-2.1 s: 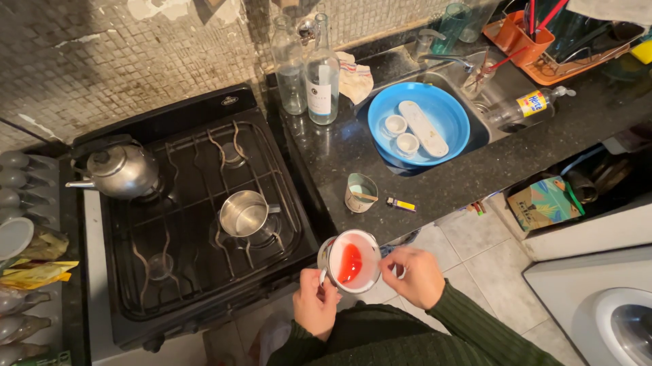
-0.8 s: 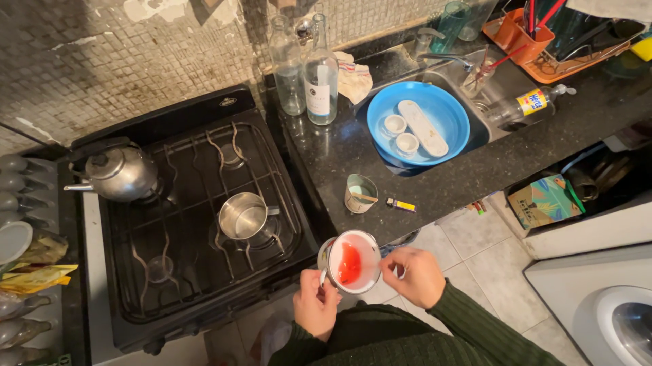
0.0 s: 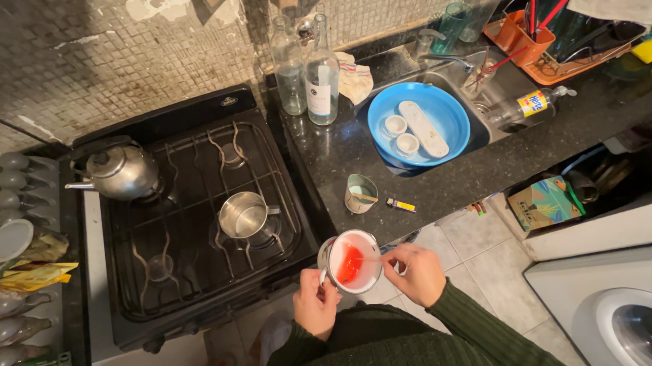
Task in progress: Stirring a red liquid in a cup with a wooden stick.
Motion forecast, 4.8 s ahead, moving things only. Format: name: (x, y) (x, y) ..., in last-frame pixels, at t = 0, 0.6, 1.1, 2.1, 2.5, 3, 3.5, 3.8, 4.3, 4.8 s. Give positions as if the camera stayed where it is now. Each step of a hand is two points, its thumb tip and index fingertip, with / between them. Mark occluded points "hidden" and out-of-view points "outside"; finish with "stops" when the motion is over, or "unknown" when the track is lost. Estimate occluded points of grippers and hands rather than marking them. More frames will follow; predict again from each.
wooden stirring stick: (370, 259) (369, 265) (370, 269) (370, 269) (370, 267) (370, 270) (369, 271) stops
right hand: (388, 266)/(386, 264) (389, 276)/(386, 274) (388, 278)/(385, 276) (389, 277)/(386, 274) (388, 278)/(387, 277) stops

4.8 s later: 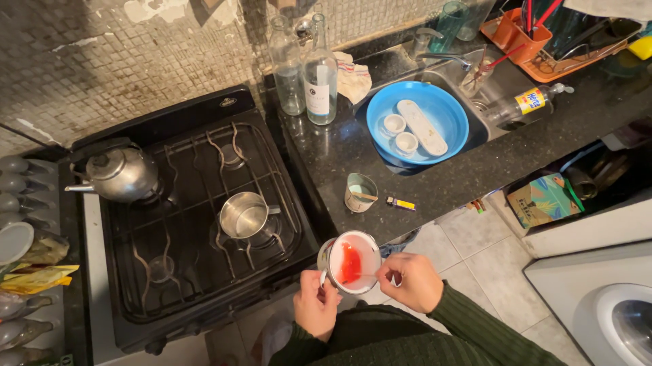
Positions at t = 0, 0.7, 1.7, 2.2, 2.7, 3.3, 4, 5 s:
wooden stirring stick: (368, 276) (370, 269) (369, 270) (369, 264) (369, 262) (370, 271) (365, 260) (363, 267)
right hand: (385, 282)/(384, 280) (388, 279)/(385, 277) (388, 281)/(385, 278) (388, 276)/(385, 273) (387, 272)/(386, 271) (387, 276)/(385, 272) (382, 268)/(380, 265) (386, 216)/(387, 208)

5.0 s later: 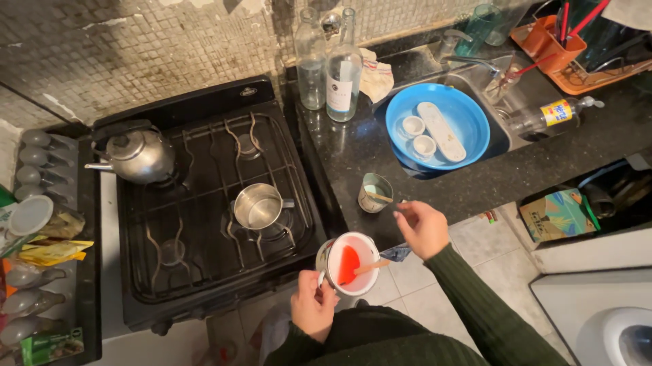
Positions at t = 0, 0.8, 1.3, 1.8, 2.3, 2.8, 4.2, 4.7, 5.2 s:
white enamel mug: (351, 264) (322, 275) (305, 282) (290, 286) (294, 285) (313, 275) (338, 264) (341, 265) (351, 267)
wooden stirring stick: (372, 266) (342, 273) (325, 277) (309, 280) (313, 278) (334, 272) (353, 273) (352, 271) (365, 266)
small metal can with a stick in it: (375, 193) (366, 191) (330, 159) (241, 200) (253, 207) stops
left hand: (326, 286)/(322, 279) (305, 304)/(297, 297) (292, 315)/(284, 310) (279, 321)/(272, 317) (282, 318)/(276, 314) (296, 305)/(288, 299) (317, 290)/(310, 278) (319, 290)/(312, 282) (325, 292)/(320, 285)
right hand: (399, 217)/(401, 209) (368, 197)/(382, 178) (338, 166)/(340, 138) (251, 206)/(240, 177) (245, 171)/(237, 140) (350, 270)/(350, 246) (366, 281)/(363, 278) (369, 277)/(366, 274) (385, 274)/(380, 269)

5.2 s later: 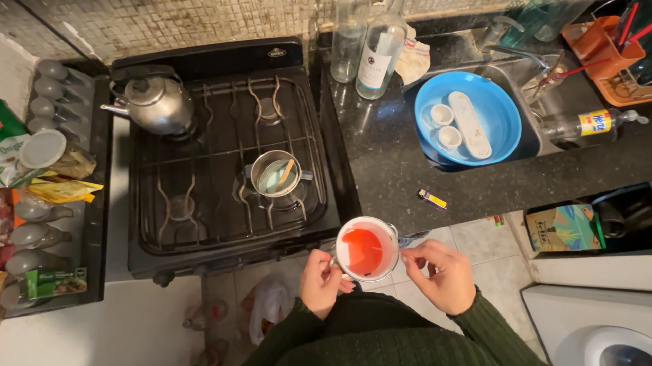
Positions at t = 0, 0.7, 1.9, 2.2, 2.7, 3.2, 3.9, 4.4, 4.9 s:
wooden stirring stick: (388, 251) (385, 260) (382, 241) (385, 245) (371, 261) (366, 247) (368, 248) (366, 250) (365, 240)
left hand: (336, 270)/(332, 262) (341, 266)/(339, 256) (340, 267)/(333, 260) (339, 267)/(334, 260) (342, 266)/(336, 259) (338, 267)/(333, 260) (340, 268)/(335, 259) (341, 265)/(345, 269) (343, 264)/(345, 263)
right hand: (408, 263)/(404, 258) (399, 274)/(395, 269) (395, 259)/(390, 253) (400, 265)/(397, 260) (386, 274)/(381, 272) (410, 225)/(407, 216) (401, 230)/(396, 220) (421, 212)/(435, 200) (382, 254)/(386, 254)

